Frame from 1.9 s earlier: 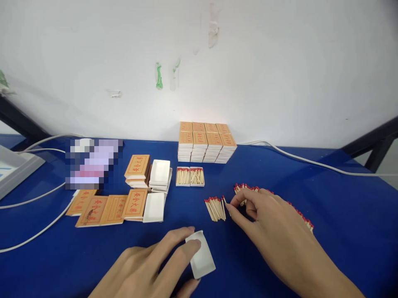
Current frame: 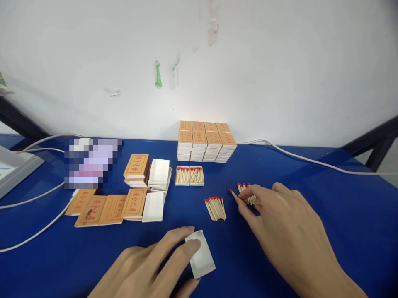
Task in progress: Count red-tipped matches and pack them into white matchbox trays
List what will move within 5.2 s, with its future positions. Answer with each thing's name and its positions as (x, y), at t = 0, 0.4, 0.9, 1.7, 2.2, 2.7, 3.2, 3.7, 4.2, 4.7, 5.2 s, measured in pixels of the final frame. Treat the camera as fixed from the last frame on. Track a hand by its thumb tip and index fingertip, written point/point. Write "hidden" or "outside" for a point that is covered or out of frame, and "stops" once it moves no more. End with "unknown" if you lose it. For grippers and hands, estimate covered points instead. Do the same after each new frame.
pinch of red-tipped matches: (234, 195) (226, 199) (220, 202) (220, 205) hidden hidden hidden hidden hidden hidden hidden
right hand: (245, 197)/(244, 205) (227, 197)/(235, 209) (221, 200)/(229, 216) (225, 200)/(231, 216) (223, 204)/(228, 215) (223, 205)/(228, 216) (220, 207)/(226, 219) (220, 212)/(222, 224) (220, 202)/(230, 223) (222, 204)/(209, 191) (240, 191)/(233, 187)

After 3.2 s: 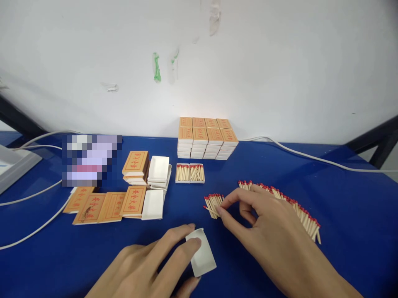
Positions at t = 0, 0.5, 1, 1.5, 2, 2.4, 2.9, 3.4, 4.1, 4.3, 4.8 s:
pinch of red-tipped matches: hidden hidden hidden hidden hidden (239, 187) (237, 188) (230, 193) (228, 194) (222, 198) (219, 200)
right hand: (221, 204)/(226, 217) (221, 209)/(223, 222) (220, 199)/(231, 221) (223, 202)/(209, 188) (241, 188)/(234, 185) (246, 189)/(247, 193) (242, 189)/(244, 193) (236, 193)/(238, 199) (231, 196)/(235, 206) (226, 199)/(230, 211) (222, 197)/(231, 212)

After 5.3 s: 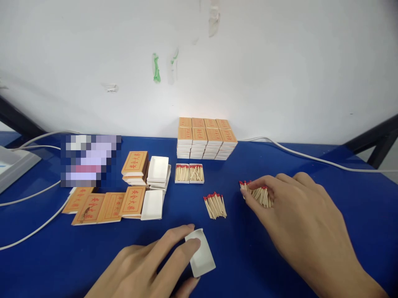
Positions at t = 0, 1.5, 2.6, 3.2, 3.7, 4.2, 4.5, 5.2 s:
pinch of red-tipped matches: (243, 188) (238, 187) (218, 200) (219, 198) (219, 199) hidden hidden hidden
red-tipped match: hidden (240, 187) (232, 188) stops
right hand: (249, 188)/(253, 194) (245, 187)/(247, 197) (221, 200)/(227, 213) (220, 197)/(230, 214) (221, 197)/(229, 211) (223, 201)/(230, 213) (224, 207)/(229, 217) (219, 202)/(230, 220)

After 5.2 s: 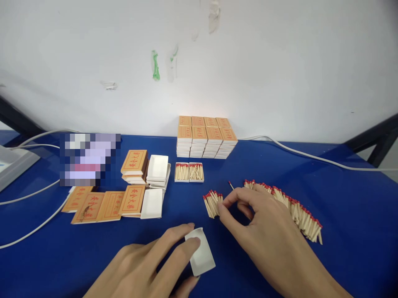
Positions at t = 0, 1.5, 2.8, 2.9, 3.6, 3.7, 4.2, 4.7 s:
pinch of red-tipped matches: hidden hidden (241, 185) (239, 185) (237, 188) (235, 188) (220, 200) hidden
right hand: (219, 201)/(230, 219) (238, 184)/(245, 198) (245, 183)/(248, 193) (245, 184)/(249, 192) (247, 189)/(245, 199) (240, 190)/(240, 198) (224, 194)/(228, 209) (246, 190)/(249, 196)

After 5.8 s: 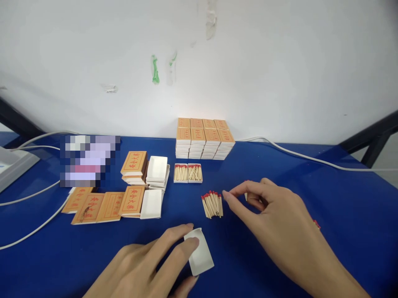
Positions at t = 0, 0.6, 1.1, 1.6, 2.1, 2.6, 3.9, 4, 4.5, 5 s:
pinch of red-tipped matches: hidden (240, 188) (234, 187) (215, 196) (216, 193) hidden hidden hidden hidden hidden
pinch of red-tipped matches: hidden hidden hidden hidden hidden hidden (239, 192) (240, 191) (219, 197) (219, 196)
right hand: (226, 190)/(232, 205) (247, 186)/(249, 197) (234, 186)/(238, 197) (215, 194)/(226, 212) (214, 191)/(226, 211) (225, 185)/(242, 208) (239, 191)/(244, 199) (239, 188)/(245, 196) (219, 192)/(227, 208) (219, 191)/(230, 210)

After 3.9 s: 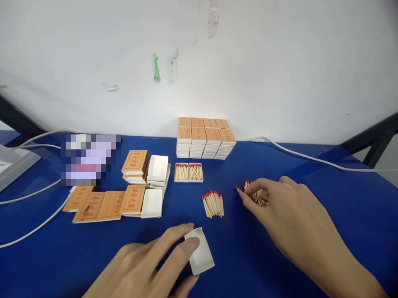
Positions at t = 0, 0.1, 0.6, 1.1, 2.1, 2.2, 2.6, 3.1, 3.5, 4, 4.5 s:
pinch of red-tipped matches: (240, 192) (241, 191) (220, 196) (220, 196) hidden hidden hidden hidden hidden hidden hidden
left hand: (189, 269)/(196, 242) (189, 266)/(196, 240) (190, 267)/(198, 242) (190, 264)/(197, 240) (191, 267)/(197, 240) (190, 267)/(198, 240) (188, 263)/(197, 240) (189, 268)/(197, 242) (190, 267)/(198, 241) (193, 269)/(199, 242) (193, 280)/(198, 245)
right hand: (240, 190)/(245, 199) (239, 188)/(246, 196) (220, 191)/(227, 207) (219, 191)/(231, 210) (222, 185)/(233, 207) (225, 183)/(237, 206) (248, 181)/(255, 191) (247, 187)/(249, 198) (235, 186)/(241, 199) (226, 186)/(240, 210) (206, 198)/(223, 206)

